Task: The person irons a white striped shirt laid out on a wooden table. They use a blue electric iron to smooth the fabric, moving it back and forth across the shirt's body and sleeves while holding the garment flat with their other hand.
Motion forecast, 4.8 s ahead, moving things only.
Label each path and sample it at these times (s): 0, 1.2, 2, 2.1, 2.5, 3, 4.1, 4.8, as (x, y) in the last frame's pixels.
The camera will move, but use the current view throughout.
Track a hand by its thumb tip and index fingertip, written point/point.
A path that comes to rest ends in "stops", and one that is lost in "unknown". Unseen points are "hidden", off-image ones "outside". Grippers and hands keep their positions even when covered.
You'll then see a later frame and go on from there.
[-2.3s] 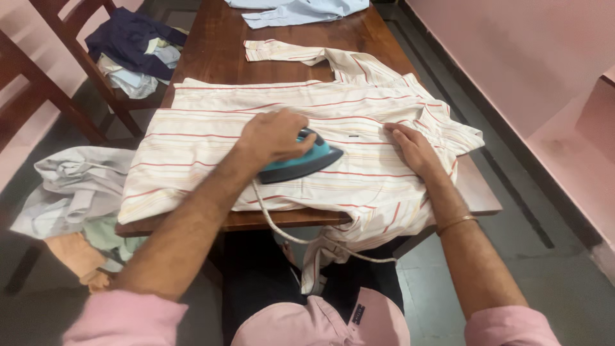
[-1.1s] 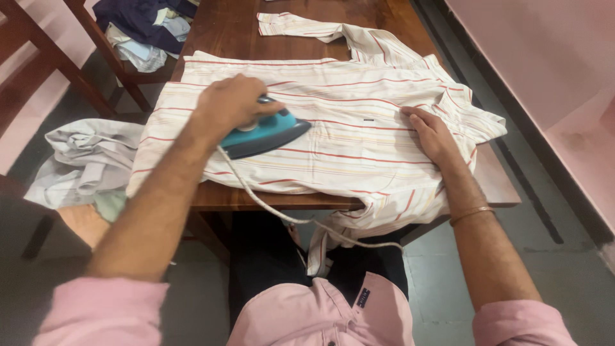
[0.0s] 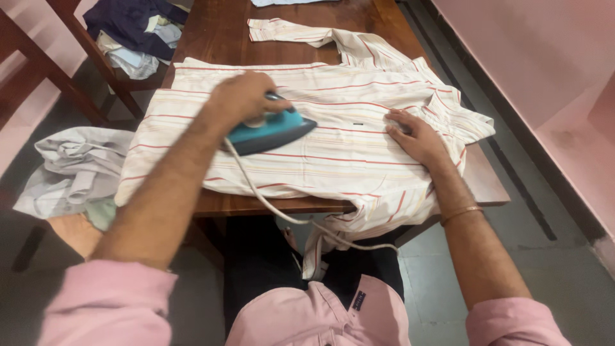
blue electric iron: (268, 129) (325, 117) (306, 117) (288, 124) (215, 132) (166, 161) (265, 131) (325, 135)
left hand: (290, 110)/(272, 103) (348, 98)/(328, 90) (324, 95)/(304, 88) (311, 101)/(291, 91) (236, 107)/(213, 108) (176, 125)/(148, 136) (288, 103)/(267, 108) (351, 113)/(334, 105)

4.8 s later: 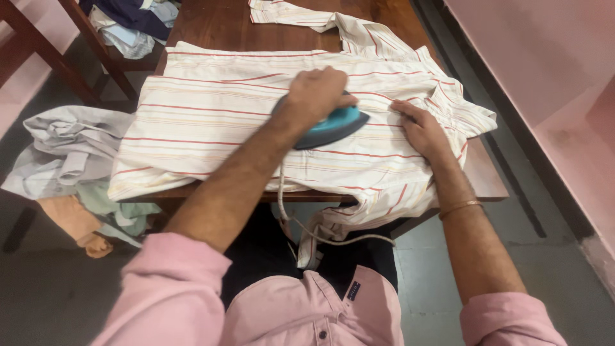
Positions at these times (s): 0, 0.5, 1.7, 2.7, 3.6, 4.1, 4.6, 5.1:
blue electric iron: (327, 125) (272, 117) (307, 160) (286, 142) (278, 128) (345, 124) (372, 117) (373, 118)
left hand: (355, 103)/(338, 94) (298, 92)/(273, 87) (334, 147)/(309, 141) (306, 123)/(286, 118) (301, 104)/(279, 98) (373, 101)/(355, 92) (394, 86)/(388, 86) (316, 99)/(313, 93)
right hand: (403, 121)/(394, 106) (399, 121)/(391, 106) (399, 121)/(391, 106) (400, 122)/(393, 108) (399, 123)/(392, 108) (406, 119)/(399, 103) (429, 102)/(427, 91) (413, 81)/(401, 98)

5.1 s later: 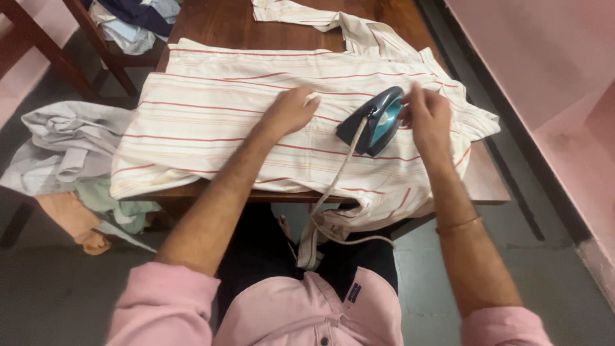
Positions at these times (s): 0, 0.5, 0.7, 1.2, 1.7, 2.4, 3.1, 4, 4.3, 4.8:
blue electric iron: (374, 121) (379, 126) (410, 137) (411, 129) (414, 154) (370, 138) (360, 147) (337, 155) (351, 164) (316, 163)
left hand: (317, 101)/(313, 95) (310, 126)/(302, 98) (308, 124)/(301, 98) (308, 123)/(301, 97) (306, 123)/(300, 98) (301, 120)/(299, 99) (294, 113)/(298, 97) (294, 112)/(294, 95) stops
right hand: (414, 85)/(402, 102) (388, 103)/(387, 99) (412, 114)/(417, 98) (418, 105)/(421, 92) (418, 130)/(421, 112) (374, 116)/(374, 96) (355, 129)/(350, 105) (340, 145)/(318, 122) (358, 157)/(336, 134) (320, 157)/(296, 137)

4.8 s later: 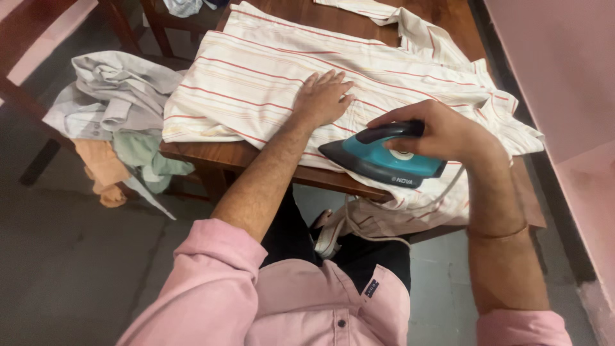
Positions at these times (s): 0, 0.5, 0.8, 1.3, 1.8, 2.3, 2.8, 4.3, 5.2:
blue electric iron: (384, 155) (425, 164) (368, 136) (376, 139) (344, 114) (394, 122) (377, 123) (375, 128) (390, 132)
left hand: (353, 99)/(352, 83) (313, 111)/(311, 94) (312, 141)/(286, 96) (316, 149)/(285, 96) (318, 152)/(285, 97) (317, 148)/(286, 96) (315, 144)/(288, 98) (308, 135)/(292, 99) (313, 141)/(295, 99)
right hand: (391, 150)/(371, 126) (420, 148)/(417, 129) (363, 118)/(362, 99) (370, 123)/(370, 106) (335, 94)/(339, 76) (387, 107)/(392, 87) (367, 103)/(371, 84) (364, 109)/(369, 92) (382, 114)/(387, 96)

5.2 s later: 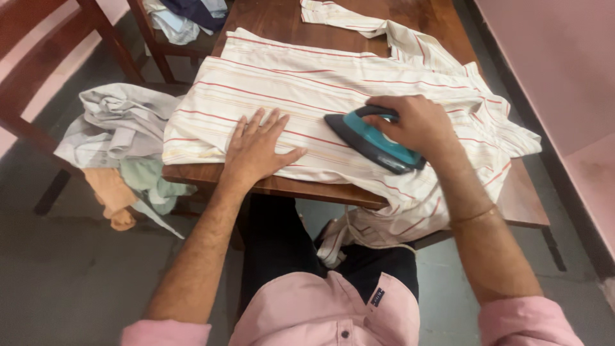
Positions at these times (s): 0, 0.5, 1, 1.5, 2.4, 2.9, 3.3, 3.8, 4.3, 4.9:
blue electric iron: (377, 139) (385, 136) (367, 150) (394, 161) (383, 170) (346, 137) (361, 143) (398, 135) (402, 136) (414, 136)
left hand: (304, 154)/(285, 115) (305, 156)/(285, 116) (301, 152)/(285, 116) (300, 151)/(284, 115) (284, 139)/(283, 116) (278, 139)/(274, 115) (281, 139)/(278, 115) (290, 140)/(288, 116) stops
right hand: (367, 123)/(371, 105) (375, 118)/(381, 101) (357, 137)/(357, 118) (384, 143)/(387, 127) (374, 156)/(375, 135) (332, 119)/(345, 105) (346, 128)/(372, 119) (384, 115)/(414, 111) (389, 116)/(417, 113) (400, 112)/(429, 110)

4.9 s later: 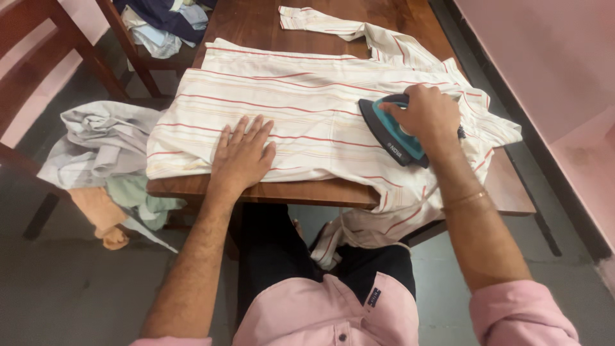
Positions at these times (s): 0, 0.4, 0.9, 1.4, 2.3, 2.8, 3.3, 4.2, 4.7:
blue electric iron: (396, 130) (359, 128) (294, 126) (360, 126) (282, 101) (250, 93) (270, 96) (255, 90) (348, 92)
left hand: (273, 145)/(268, 120) (273, 147)/(264, 118) (281, 153)/(237, 116) stops
right hand: (380, 107)/(409, 103) (340, 113)/(363, 104) (274, 115)/(292, 100) (342, 113)/(365, 104) (295, 83)/(287, 56) (263, 78)/(257, 58) (303, 98)/(284, 62) (286, 109)/(275, 59) (372, 111)/(375, 66)

